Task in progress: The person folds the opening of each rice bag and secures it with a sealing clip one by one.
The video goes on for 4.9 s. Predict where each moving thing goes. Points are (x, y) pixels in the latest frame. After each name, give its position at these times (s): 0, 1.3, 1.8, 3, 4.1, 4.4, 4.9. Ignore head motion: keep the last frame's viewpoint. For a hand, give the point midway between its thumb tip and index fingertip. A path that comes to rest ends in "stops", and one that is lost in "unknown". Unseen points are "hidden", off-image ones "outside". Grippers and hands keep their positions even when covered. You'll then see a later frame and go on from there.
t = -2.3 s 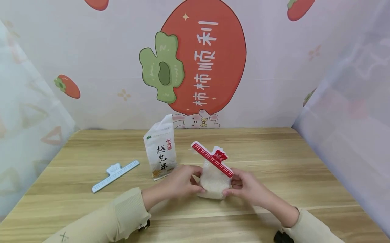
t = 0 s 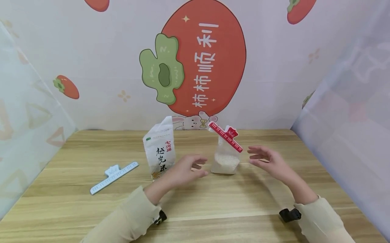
white printed rice bag: (161, 150) (161, 150) (161, 150) (161, 151) (171, 161) (175, 165) (184, 174)
left hand: (208, 166) (135, 141) (144, 150) (151, 158) (161, 170) (165, 174) (173, 182)
right hand: (250, 155) (201, 159) (183, 156) (167, 154) (177, 165) (181, 170) (191, 180)

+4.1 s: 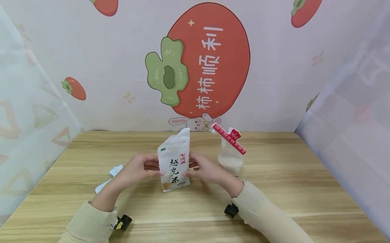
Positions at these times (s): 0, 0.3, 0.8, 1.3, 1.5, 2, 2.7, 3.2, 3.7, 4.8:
white printed rice bag: (174, 161) (179, 166) (187, 175) (196, 184) (198, 187) stops
left hand: (164, 170) (169, 174) (176, 182) (183, 191) (185, 193) (187, 180) (182, 175) (184, 176) (183, 177) (192, 178)
right hand: (180, 166) (185, 171) (194, 180) (201, 190) (204, 192) (207, 172) (189, 161) (192, 169) (194, 169) (196, 172)

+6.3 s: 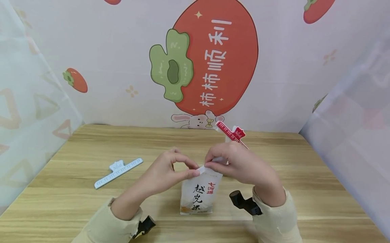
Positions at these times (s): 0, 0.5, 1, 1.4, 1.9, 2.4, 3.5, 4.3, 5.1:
left hand: (199, 174) (203, 170) (197, 176) (196, 174) (193, 178) (192, 178) (139, 164) (121, 165) (119, 167)
right hand: (206, 169) (207, 169) (208, 170) (205, 169) (199, 171) (198, 172) stops

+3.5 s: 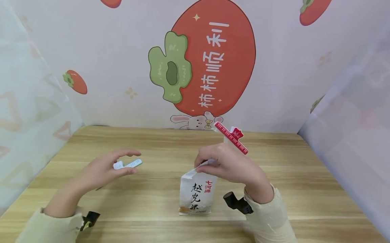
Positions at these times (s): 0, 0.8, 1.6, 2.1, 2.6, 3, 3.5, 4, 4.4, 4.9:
light blue sealing clip: (124, 167) (118, 173) (119, 173) (120, 173) (124, 176) (128, 175) (138, 168) (149, 177) (158, 176) (164, 180)
left hand: (138, 165) (120, 165) (118, 168) (118, 168) (124, 170) (127, 171) (133, 167) (145, 175) (152, 180) (161, 178)

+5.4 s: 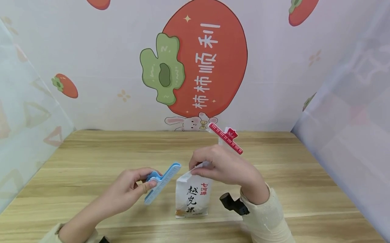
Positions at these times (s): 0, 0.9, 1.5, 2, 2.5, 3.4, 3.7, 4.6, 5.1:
light blue sealing clip: (161, 183) (164, 189) (168, 189) (169, 188) (170, 187) (174, 186) (176, 185) (183, 181) (190, 176)
left hand: (159, 183) (163, 190) (166, 193) (168, 193) (168, 194) (171, 191) (173, 189) (180, 184) (186, 179)
right hand: (191, 176) (191, 176) (191, 177) (190, 177) (210, 175) (208, 176) (207, 177) (206, 179) (204, 178)

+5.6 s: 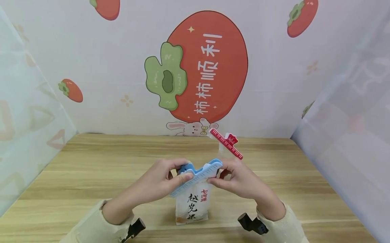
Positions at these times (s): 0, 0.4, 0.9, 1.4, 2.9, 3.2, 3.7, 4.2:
white printed rice bag: (193, 196) (193, 196) (194, 193) (194, 193) (187, 180) (184, 174) (181, 165) (180, 158)
light blue sealing clip: (194, 177) (194, 176) (194, 170) (194, 172) (186, 157) (183, 152) (180, 144) (179, 138)
left hand: (192, 179) (191, 179) (182, 189) (178, 202) (175, 188) (173, 182) (170, 174) (169, 166)
right hand: (207, 181) (207, 180) (208, 187) (206, 198) (192, 187) (189, 181) (185, 172) (185, 164)

